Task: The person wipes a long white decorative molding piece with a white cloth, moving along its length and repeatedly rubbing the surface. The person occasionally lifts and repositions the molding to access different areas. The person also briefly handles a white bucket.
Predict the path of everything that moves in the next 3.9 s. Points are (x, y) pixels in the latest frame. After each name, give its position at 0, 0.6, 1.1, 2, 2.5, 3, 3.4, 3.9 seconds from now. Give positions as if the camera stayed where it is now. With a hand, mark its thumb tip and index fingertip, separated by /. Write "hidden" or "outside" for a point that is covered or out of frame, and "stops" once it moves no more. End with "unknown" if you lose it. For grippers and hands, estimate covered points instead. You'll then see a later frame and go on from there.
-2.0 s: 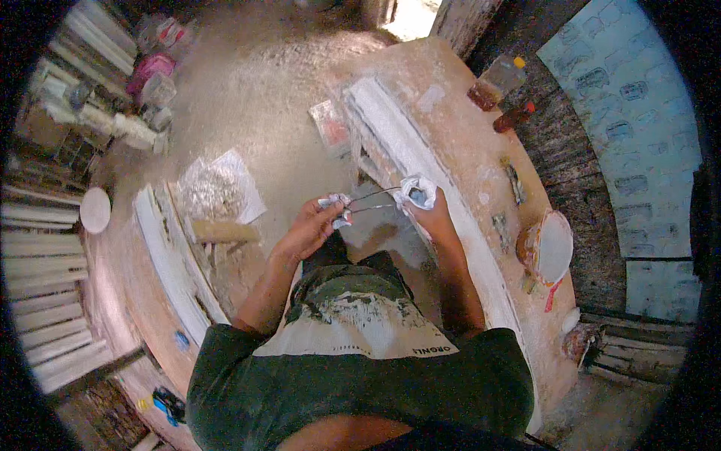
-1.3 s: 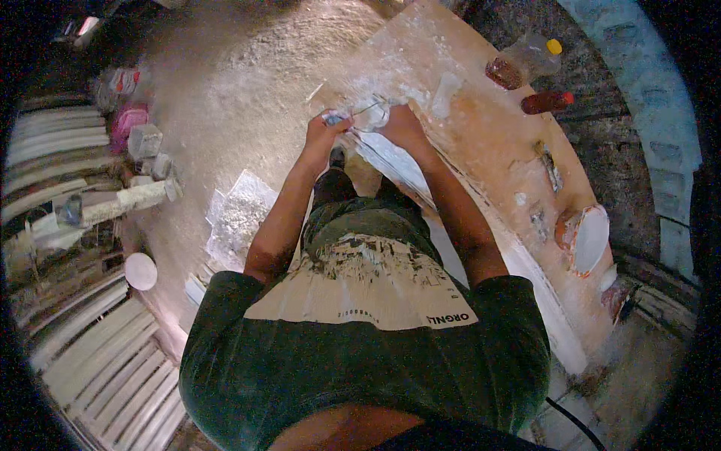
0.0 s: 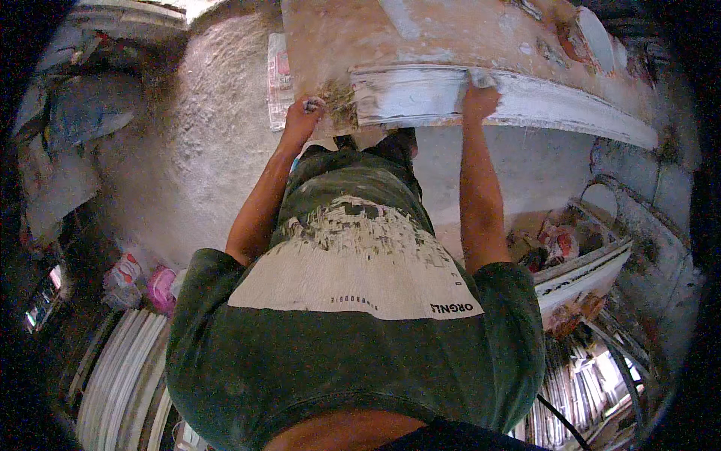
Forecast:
white cloth: (482, 80) (414, 90) (403, 91) (379, 94) (368, 86) (487, 90) (483, 86) (517, 95)
left hand: (325, 109)/(320, 103) (379, 87)/(374, 76) (371, 84)/(363, 73) (351, 95)/(345, 83) (334, 89)/(324, 78) (380, 120)/(394, 92) (418, 118)/(435, 86) (487, 127)/(503, 109)
right hand: (466, 81)/(483, 89) (400, 100)/(408, 85) (396, 107)/(395, 92) (368, 125)/(384, 116) (353, 106)/(370, 105) (463, 95)/(473, 97) (467, 84)/(472, 91) (504, 93)/(513, 99)

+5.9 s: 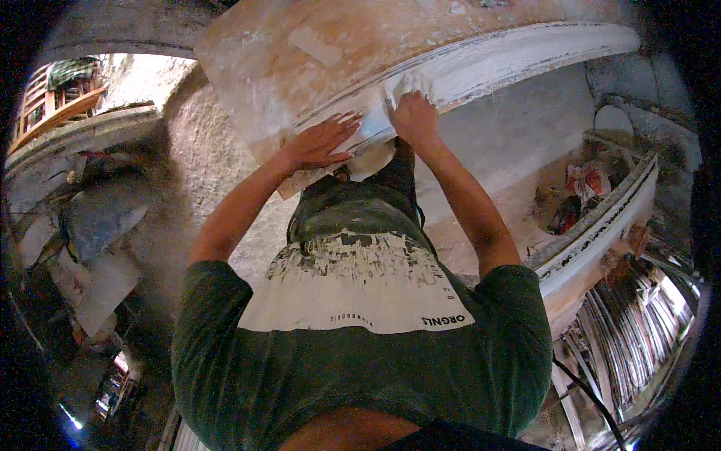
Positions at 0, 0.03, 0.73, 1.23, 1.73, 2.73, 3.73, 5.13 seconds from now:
white cloth: (407, 89) (407, 89) (443, 88) (466, 68) (344, 135) (369, 97) (510, 37) (561, 36)
left hand: (351, 154)/(360, 122) (347, 156)/(355, 125) (344, 150)/(351, 114) (417, 113)/(419, 79) (326, 165)/(330, 137) (338, 157)/(342, 123) (497, 75)/(499, 53) (555, 55)/(550, 37)
right hand: (394, 93)/(412, 87) (393, 94)/(410, 86) (429, 102)/(442, 96) (453, 82)/(466, 81) (350, 151)/(361, 141) (341, 112)/(361, 114) (498, 42)/(505, 46) (554, 40)/(556, 38)

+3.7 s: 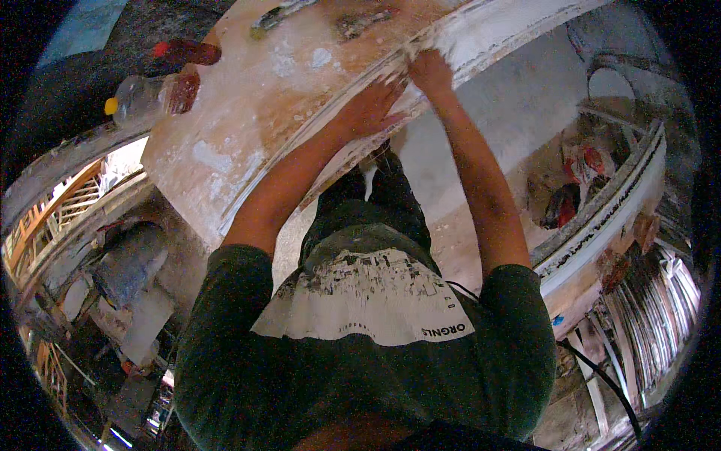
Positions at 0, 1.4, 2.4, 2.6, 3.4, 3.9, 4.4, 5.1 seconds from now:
white cloth: (424, 48) (505, 12) (329, 127) (350, 89) outside outside outside outside
left hand: (403, 113)/(403, 84) (481, 54)/(474, 29) (302, 175)/(294, 147) (322, 147)/(317, 117) (424, 33)/(416, 11) outside (471, 5)/outside outside
right hand: (407, 63)/(421, 61) (496, 22)/(499, 17) (330, 159)/(342, 144) (342, 108)/(362, 101) (432, 14)/(441, 13) outside outside outside

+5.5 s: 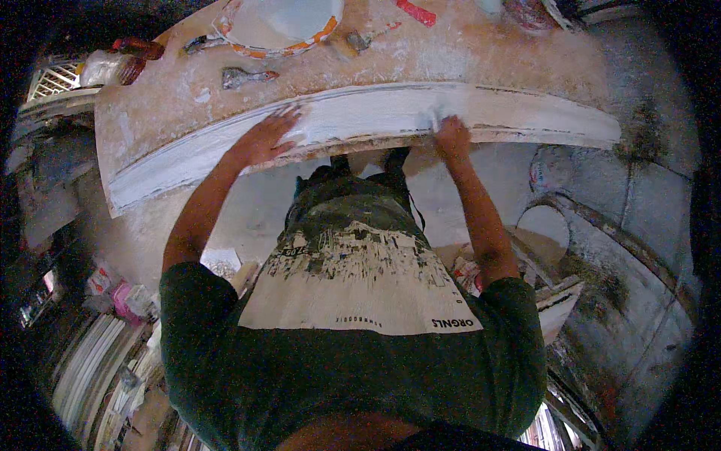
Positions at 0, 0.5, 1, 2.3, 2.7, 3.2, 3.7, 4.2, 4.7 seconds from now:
white cloth: (440, 117) (401, 94) (476, 82) (418, 100) (362, 75) (510, 70) (501, 70) (464, 86) (514, 78)
left hand: (292, 143)/(301, 113) (338, 122)/(347, 87) (464, 92)/(469, 61) (304, 124)/(316, 87) (331, 134)/(339, 114) (313, 123)/(325, 86) (464, 95)/(470, 68) (428, 117)/(445, 91) (342, 118)/(350, 85)
right hand: (432, 126)/(443, 124) (392, 120)/(400, 114) (469, 103)/(479, 98) (406, 117)/(421, 108) (329, 97)/(347, 91) (488, 76)/(490, 70) (485, 74)/(492, 78) (455, 91)/(470, 95) (499, 75)/(510, 85)

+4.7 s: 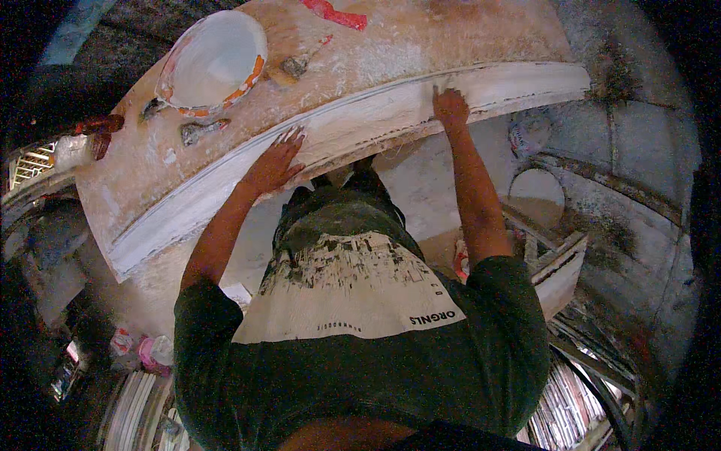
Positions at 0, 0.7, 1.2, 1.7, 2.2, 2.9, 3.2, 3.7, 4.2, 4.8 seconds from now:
white cloth: (444, 89) (472, 82) (477, 86) (497, 74) (427, 53) (439, 42) (454, 50) (490, 74) (473, 84) (447, 78)
left hand: (302, 164)/(302, 136) (386, 129)/(393, 100) (485, 107)/(483, 89) (466, 110)/(471, 90) (383, 108)/(376, 82) (397, 63)/(385, 45) (440, 72)/(417, 35) (425, 99)/(416, 85) (396, 96)/(388, 90) (363, 85)/(351, 71)
right hand: (429, 91)/(442, 97) (468, 83)/(474, 88) (470, 95)/(475, 97) (487, 75)/(495, 74) (435, 61)/(434, 51) (436, 49)/(440, 44) (447, 59)/(446, 54) (482, 82)/(486, 77) (464, 92)/(472, 84) (439, 88)/(450, 82)

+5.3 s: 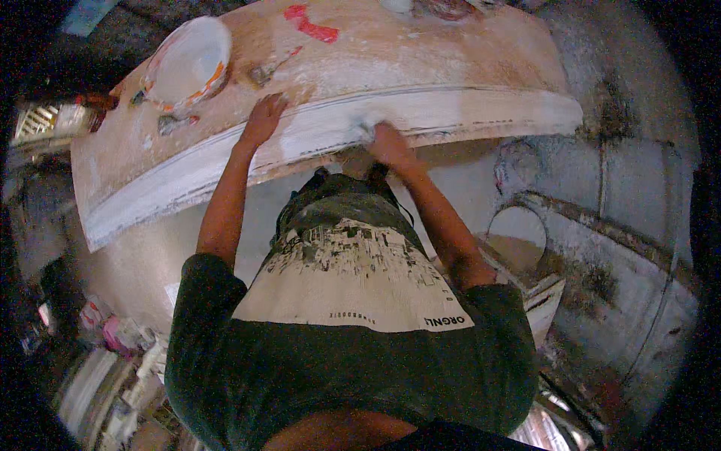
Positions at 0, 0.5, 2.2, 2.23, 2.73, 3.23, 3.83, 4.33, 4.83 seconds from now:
white cloth: (367, 126) (478, 108) (546, 101) (545, 104) (553, 105) (546, 110) (520, 100) (530, 94) (517, 93)
left hand: (284, 111)/(280, 97) (309, 143)/(318, 113) (416, 131)/(423, 105) (420, 129)/(426, 103) (481, 120)/(486, 98) (553, 121)/(555, 106) (493, 124)/(497, 109) (455, 119)/(457, 94) (483, 111)/(486, 89)
right hand: (364, 142)/(374, 135) (463, 112)/(474, 113) (530, 108)/(532, 109) (524, 108)/(527, 109) (539, 106)/(540, 110) (541, 116)/(543, 115) (517, 103)/(520, 108) (522, 96)/(528, 96) (516, 94)/(517, 92)

